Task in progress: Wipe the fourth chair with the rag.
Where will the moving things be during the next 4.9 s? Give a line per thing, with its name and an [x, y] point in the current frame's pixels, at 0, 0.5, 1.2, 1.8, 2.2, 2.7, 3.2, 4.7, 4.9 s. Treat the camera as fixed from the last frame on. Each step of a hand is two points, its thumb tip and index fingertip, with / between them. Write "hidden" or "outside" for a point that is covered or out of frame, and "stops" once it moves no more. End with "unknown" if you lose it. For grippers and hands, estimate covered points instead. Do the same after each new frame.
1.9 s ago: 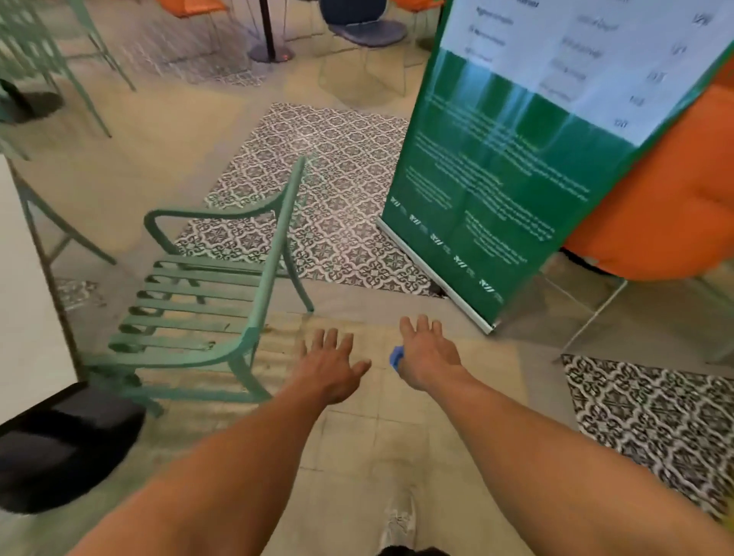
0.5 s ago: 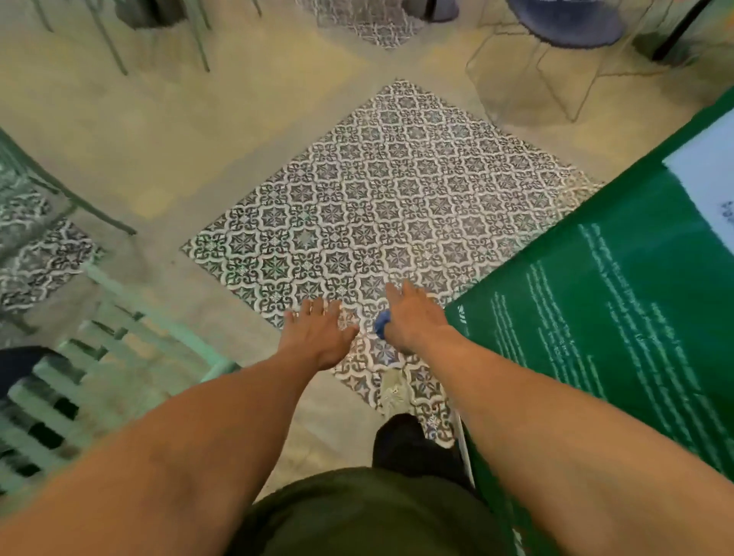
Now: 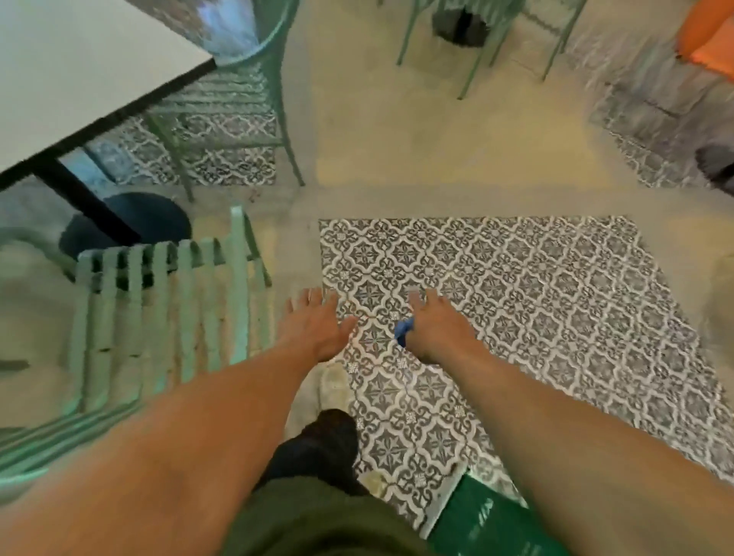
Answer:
blue rag: [403, 331] [220, 216] [75, 297] [62, 410] [84, 297] [137, 242] [132, 308] [195, 268] [209, 384]
left hand: [354, 314]/[333, 289] [201, 229]/[172, 230] [131, 372]/[102, 386] [138, 376]/[129, 387] stops
right hand: [409, 328]/[413, 289] [219, 212]/[204, 192] [79, 292]/[65, 292] [82, 403]/[64, 410] [97, 301]/[88, 295] [137, 247]/[133, 239] [140, 306]/[133, 308] [195, 272]/[193, 269] [210, 382]/[203, 387]

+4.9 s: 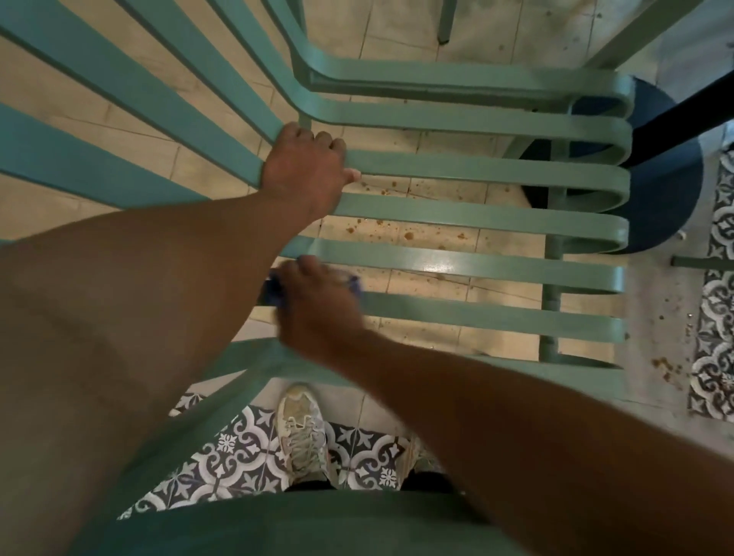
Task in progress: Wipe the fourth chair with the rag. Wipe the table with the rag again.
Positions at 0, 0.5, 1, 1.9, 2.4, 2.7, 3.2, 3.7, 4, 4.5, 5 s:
blue rag: [281, 289] [456, 348] [559, 385] [416, 267] [594, 202] [451, 250] hidden hidden hidden hidden hidden
left hand: [355, 166]/[328, 148] [357, 166]/[328, 151] [356, 170]/[329, 151] [356, 168]/[331, 151] [357, 168]/[335, 147] [416, 225]/[398, 192] unknown
right hand: [282, 292]/[281, 277] [450, 373]/[439, 350] [592, 427]/[556, 392] [418, 261]/[422, 241] [628, 174]/[652, 169] [469, 228]/[468, 223] unknown

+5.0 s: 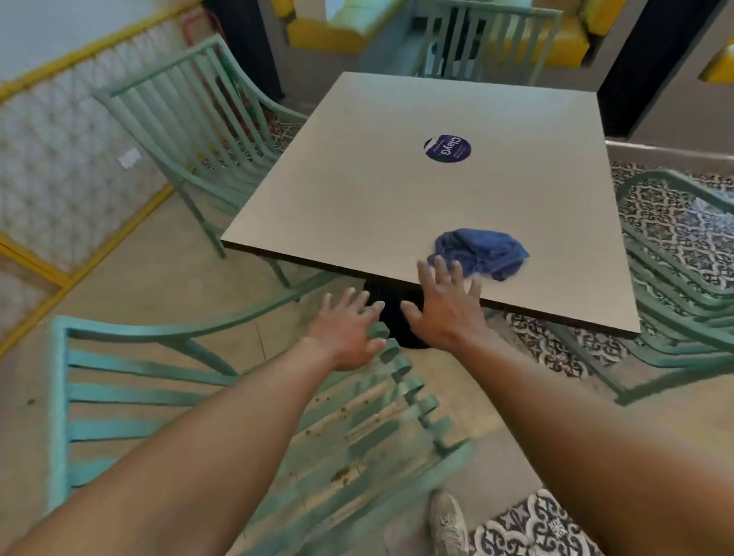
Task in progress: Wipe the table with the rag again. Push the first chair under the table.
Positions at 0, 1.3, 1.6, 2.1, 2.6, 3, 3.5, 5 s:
green slatted armchair: [292, 430] [147, 481] [130, 490] [144, 548] outside [216, 554] [260, 472] [392, 315]
left hand: [385, 336]/[382, 296] [23, 521]/[125, 445] [52, 512]/[85, 483] outside outside outside [209, 551]/[209, 511] outside/[403, 532]
right hand: [404, 301]/[423, 260] outside/[129, 530] outside outside outside outside outside outside

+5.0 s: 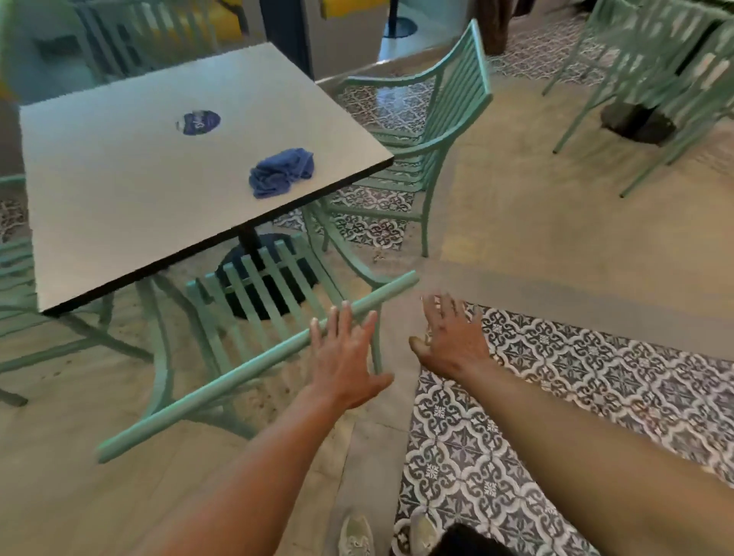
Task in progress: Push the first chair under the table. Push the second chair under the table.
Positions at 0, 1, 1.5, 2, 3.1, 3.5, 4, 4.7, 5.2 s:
green slatted armchair: [413, 155] [413, 155] [413, 155] [413, 155] [401, 127] [399, 133] [408, 134] [398, 136] [376, 142]
left hand: [394, 369]/[369, 306] [628, 249]/[593, 232] [610, 159]/[575, 156] [591, 116]/[559, 121] [479, 77]/[481, 82] [479, 77]/[477, 85] [490, 64]/[487, 76] [480, 60]/[476, 70] [457, 68]/[456, 79]
right hand: [411, 337]/[426, 293] [647, 252]/[653, 247] [631, 164]/[633, 161] [609, 115]/[599, 114] [477, 57]/[470, 60] [474, 54]/[470, 61] [470, 42]/[468, 39] [450, 41]/[447, 36] [428, 47]/[422, 48]

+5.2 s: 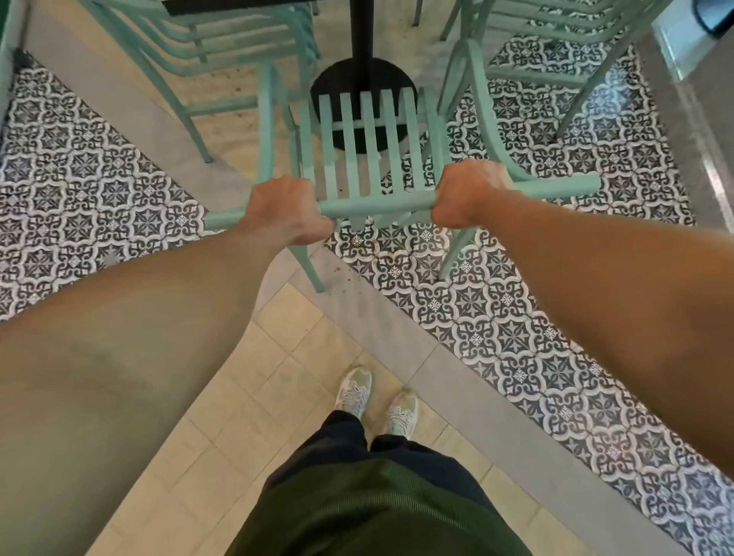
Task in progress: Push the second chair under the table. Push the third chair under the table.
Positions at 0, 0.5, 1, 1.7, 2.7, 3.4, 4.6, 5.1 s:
green slatted armchair: [378, 161] [371, 137] [372, 135] outside stops
green slatted armchair: [550, 40] [550, 40] [550, 40] [550, 40] [550, 40] [550, 40] outside outside
left hand: [330, 220]/[313, 212] [321, 176]/[305, 172] [328, 180]/[306, 141] [546, 310]/[540, 273] outside outside outside outside
right hand: [438, 205]/[449, 200] [427, 160]/[438, 155] [431, 168]/[438, 119] [588, 323]/[604, 320] outside outside outside outside

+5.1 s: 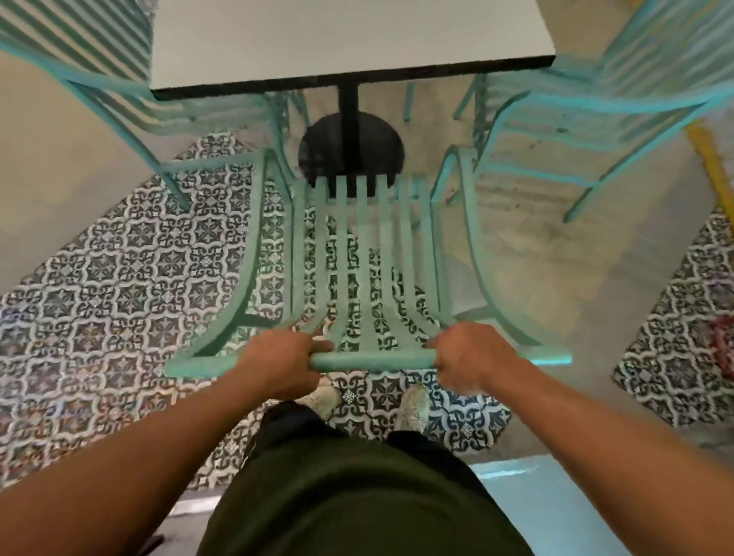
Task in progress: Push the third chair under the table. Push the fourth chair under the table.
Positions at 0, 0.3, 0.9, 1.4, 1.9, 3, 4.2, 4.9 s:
green slatted armchair: [365, 275] [352, 286] [352, 235] [355, 209] [353, 190] stops
left hand: [319, 364]/[343, 339] [314, 389]/[323, 370] [302, 292]/[309, 284] [301, 253]/[304, 248] [302, 236]/[305, 229] [597, 343]/[585, 314] outside outside
right hand: [441, 367]/[435, 360] [441, 372]/[439, 364] [417, 286]/[427, 283] [414, 247]/[424, 241] [412, 229]/[424, 225] [640, 379]/[644, 385] outside outside

